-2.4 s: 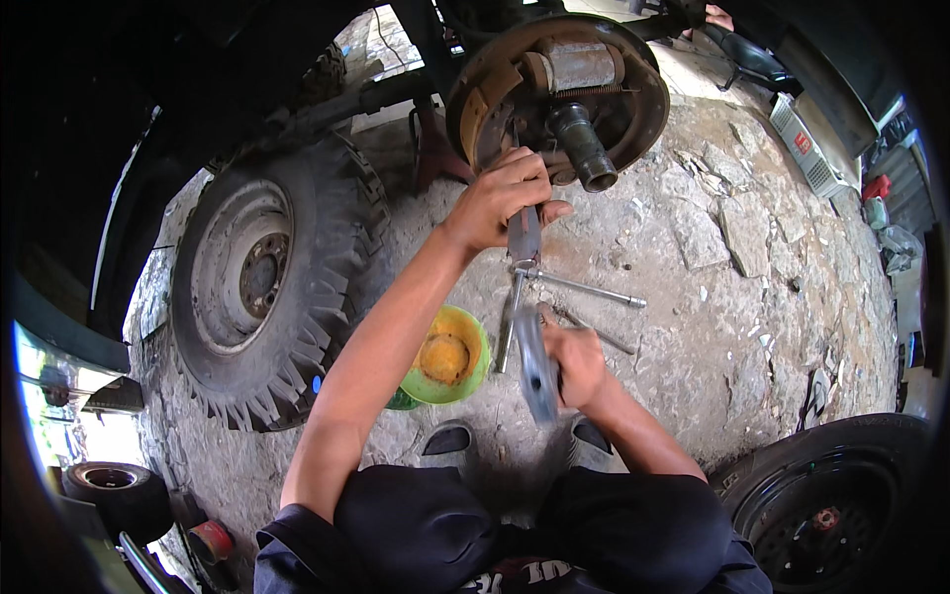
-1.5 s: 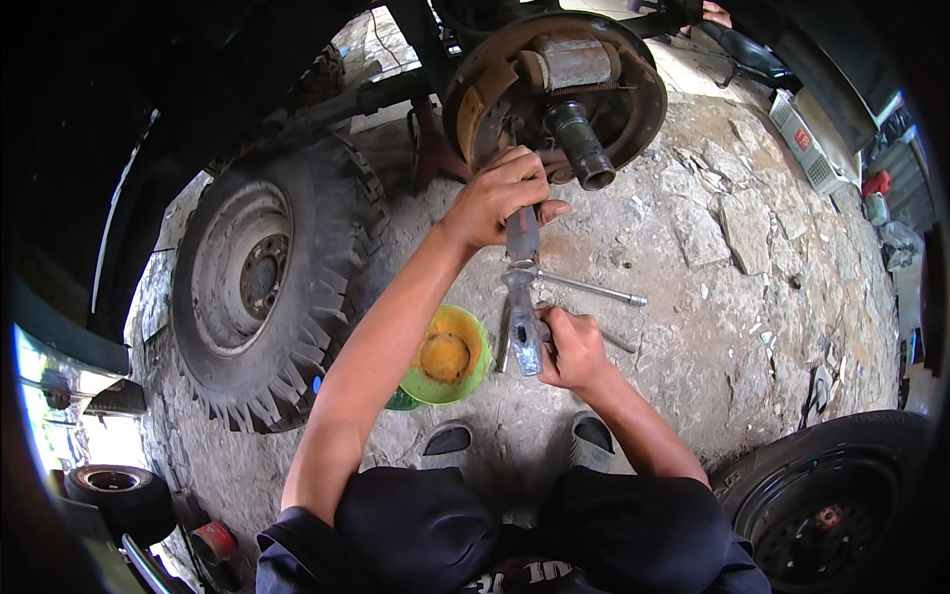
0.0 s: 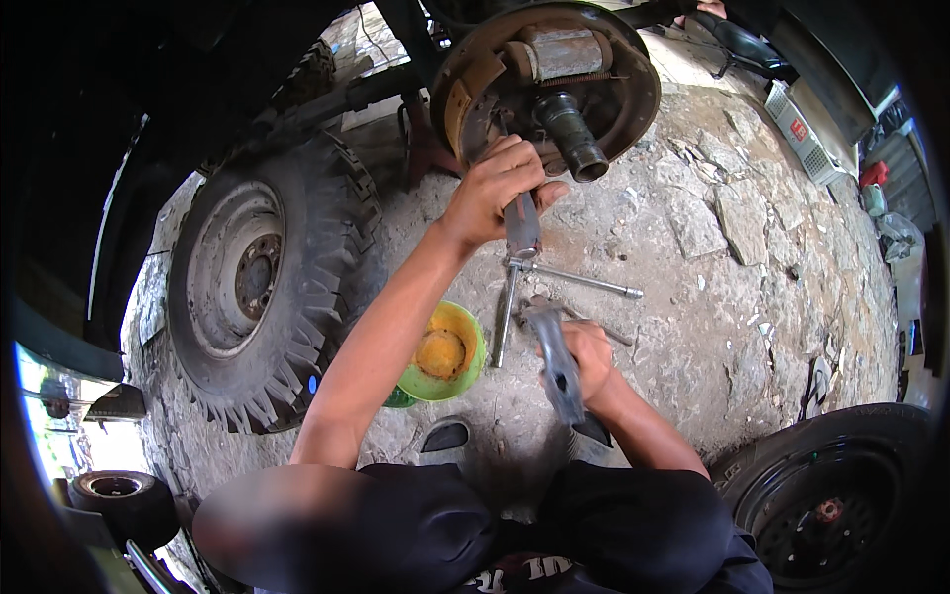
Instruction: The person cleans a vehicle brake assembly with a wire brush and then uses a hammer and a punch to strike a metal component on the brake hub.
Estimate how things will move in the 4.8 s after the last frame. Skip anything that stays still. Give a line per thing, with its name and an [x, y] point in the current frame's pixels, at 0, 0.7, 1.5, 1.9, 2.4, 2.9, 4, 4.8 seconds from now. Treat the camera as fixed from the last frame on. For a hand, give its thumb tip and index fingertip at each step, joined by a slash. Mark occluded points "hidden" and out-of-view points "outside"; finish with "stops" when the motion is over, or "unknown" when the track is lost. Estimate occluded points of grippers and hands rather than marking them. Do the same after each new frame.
steel hammer with dark handle: [560, 370] [535, 317] [545, 313] [548, 335] [539, 315] [536, 313] [540, 350] [562, 356]
right hand: [536, 352]/[540, 337] [525, 329]/[537, 312] [531, 323]/[545, 301] [543, 330]/[547, 315] [537, 329]/[549, 309] [534, 332]/[541, 315] [532, 332]/[541, 313] [533, 331]/[549, 313]

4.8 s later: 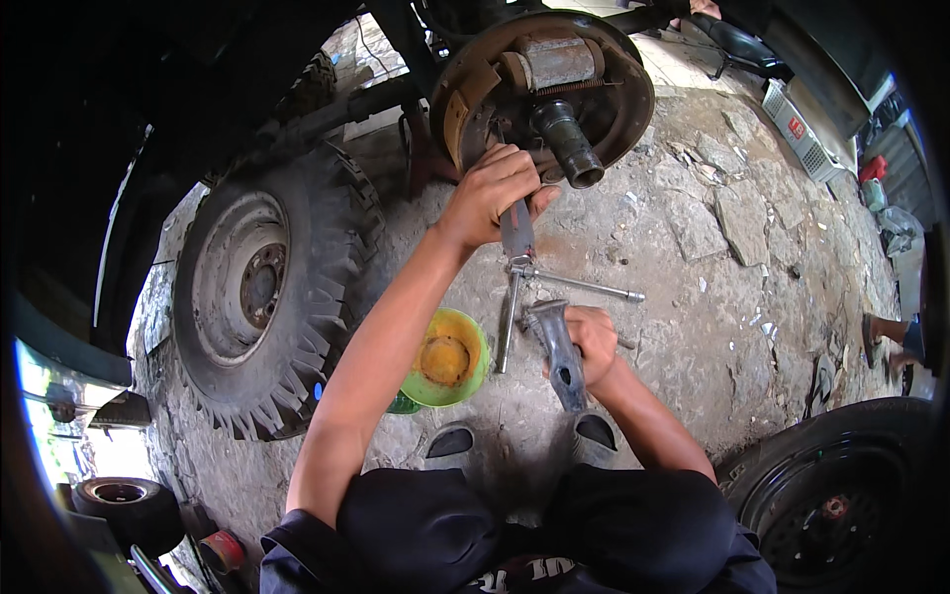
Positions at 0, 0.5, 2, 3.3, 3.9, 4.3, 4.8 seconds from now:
steel hammer with dark handle: [563, 361] [608, 347] [624, 266] [584, 327] [597, 346] [588, 302] [584, 312]
dark-handled screwdriver (punch): [514, 217] [540, 218] [539, 216] [534, 214] stops
left hand: [553, 194]/[530, 196] [568, 210]/[552, 198] [563, 198]/[547, 194] [561, 182]/[541, 187] stops
right hand: [534, 337]/[550, 319] [566, 345]/[581, 335] [565, 285]/[583, 273] [550, 327]/[563, 311] [553, 327]/[567, 312] [561, 307]/[570, 300] [551, 328]/[568, 300]

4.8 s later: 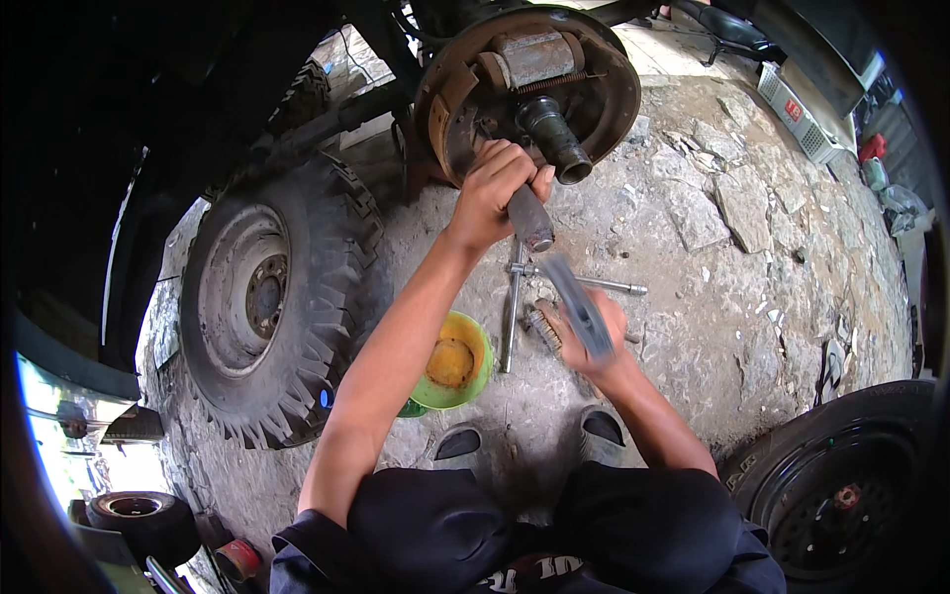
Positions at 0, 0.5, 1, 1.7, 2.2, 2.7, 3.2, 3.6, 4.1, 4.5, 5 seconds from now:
steel hammer with dark handle: [580, 309] [597, 343] [595, 325] [602, 325] [599, 321] [597, 324] [602, 344] [574, 307] [581, 303] [605, 326] [607, 321]
dark-handled screwdriver (punch): [524, 206] [523, 206] [525, 215] [532, 206] [529, 205] [532, 210] [534, 210] [531, 210] [531, 212] [531, 211] [532, 285]
left hand: [548, 172]/[527, 186] [544, 171]/[528, 182] [546, 180]/[531, 188] [554, 171]/[536, 180] [551, 170]/[534, 180] [554, 175]/[538, 183] [558, 175]/[539, 183] [553, 177]/[535, 186] [552, 176]/[534, 186] [554, 175]/[537, 184] [551, 268]/[550, 258]
right hand: [547, 326]/[563, 297] [546, 326]/[558, 307] [553, 333]/[571, 305] [562, 326]/[569, 315] [573, 340]/[579, 319] [559, 336]/[601, 295] [557, 330]/[570, 304] [563, 320]/[566, 305] [560, 319]/[563, 311] [564, 324]/[569, 307] [576, 317]/[577, 325]

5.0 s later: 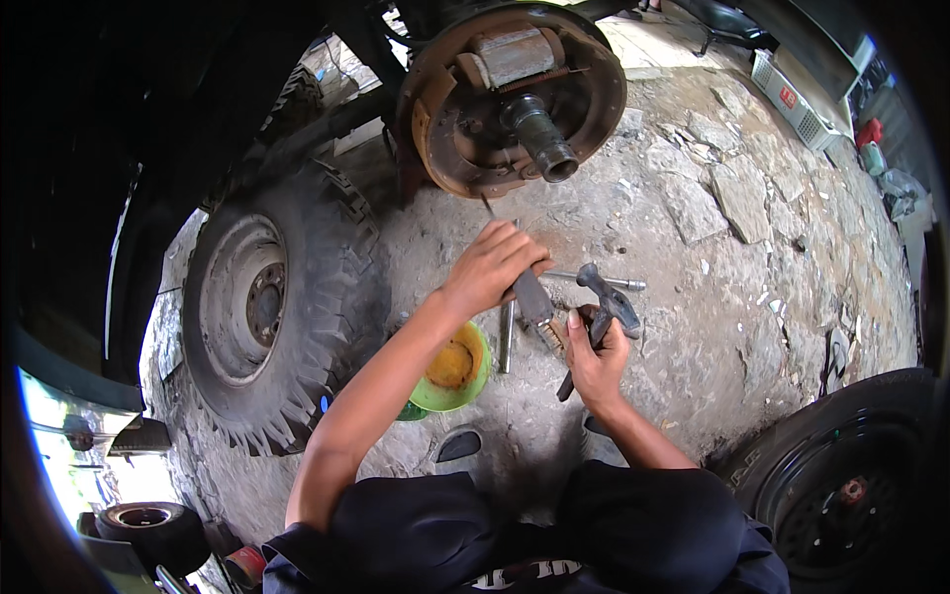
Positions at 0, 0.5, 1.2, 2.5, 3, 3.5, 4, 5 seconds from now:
steel hammer with dark handle: [603, 318] [583, 317] [610, 313] [566, 304] [556, 305] [585, 302] [614, 274] [633, 265]
dark-handled screwdriver (punch): [525, 285] [523, 300] [553, 270] [544, 228] [544, 235] [566, 232] [574, 226] [567, 223]
left hand: [544, 267]/[542, 257] [541, 289]/[535, 279] [529, 277]/[524, 274] [549, 211]/[544, 206] [548, 210]/[541, 201] [565, 212]/[566, 202] [566, 214]/[568, 205] [553, 214]/[548, 196]
right hand: [571, 316]/[573, 323] [542, 324]/[556, 312] [579, 309]/[579, 311] [587, 257]/[552, 281] [578, 260]/[542, 279] [590, 258]/[574, 275] [592, 256]/[596, 266] [605, 270]/[607, 259]

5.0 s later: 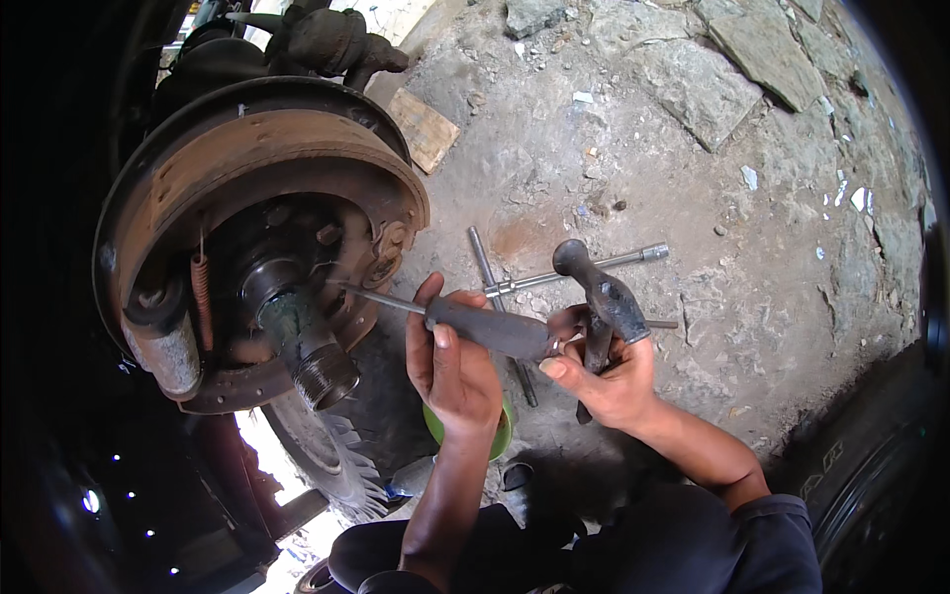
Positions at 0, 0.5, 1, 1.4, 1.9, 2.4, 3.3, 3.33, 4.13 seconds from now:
steel hammer with dark handle: [603, 316] [572, 327] [554, 337] [554, 336] [538, 351] [532, 444] [552, 473] [555, 483] [553, 461]
dark-handled screwdriver (punch): [463, 319] [446, 328] [436, 328] [439, 327] [424, 338] [419, 355] [412, 367] stops
left hand: [430, 331]/[429, 277] [406, 327]/[413, 286] [393, 321]/[404, 284] [392, 311]/[403, 281] [358, 322]/[393, 293] [356, 313]/[378, 312] [356, 322]/[380, 319] stops
right hand: [547, 366]/[559, 319] [514, 367]/[525, 345] [500, 363]/[504, 356] [506, 355]/[503, 352] [484, 385]/[495, 376] [545, 437]/[548, 428] [536, 452]/[546, 437] [533, 448]/[541, 434] [534, 429]/[541, 427]

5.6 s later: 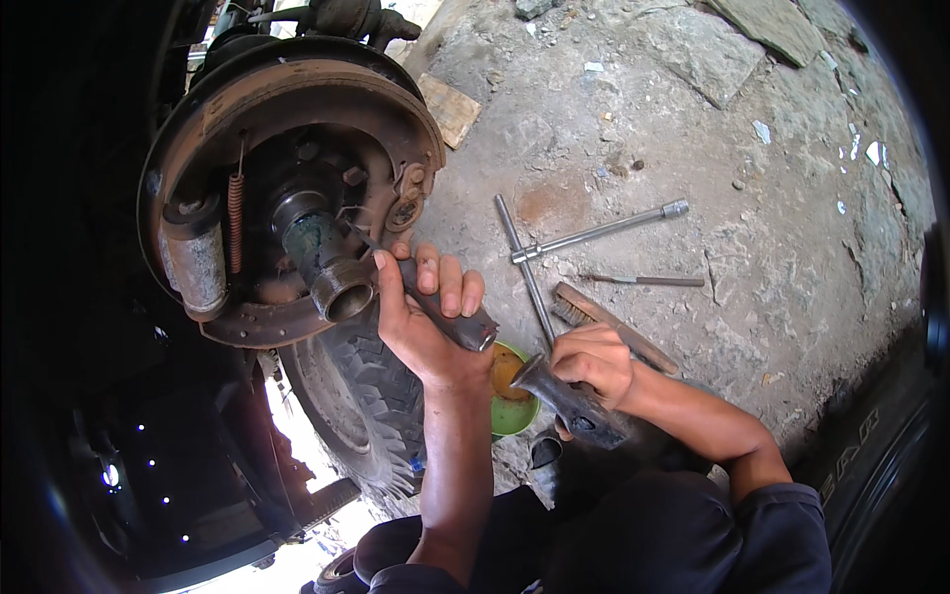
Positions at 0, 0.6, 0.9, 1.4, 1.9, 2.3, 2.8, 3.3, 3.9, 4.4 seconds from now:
steel hammer with dark handle: [573, 405] [581, 386] [568, 383] [538, 392] [532, 397] [581, 385] [600, 353] [614, 345] [599, 363] [606, 368]
dark-handled screwdriver (punch): [430, 297] [437, 299] [432, 301] [423, 303] [423, 302] [421, 306] [427, 305] [453, 338] [409, 313] [410, 313]
left hand: [374, 257]/[398, 254] [419, 263]/[415, 252] [375, 275]/[407, 256] [376, 263]/[400, 260] [381, 265]/[406, 264] [367, 272]/[411, 264] [379, 283]/[408, 268] [423, 310]/[453, 297] [369, 276]/[384, 271] [371, 274]/[386, 267]
right hand: [561, 379]/[561, 375] [551, 420]/[568, 368] [543, 417]/[564, 369] [539, 384]/[545, 375] [537, 390]/[544, 381] [548, 418]/[567, 380] [579, 389]/[588, 355] [598, 376]/[601, 348] [562, 392]/[585, 363] [564, 401]/[587, 364]

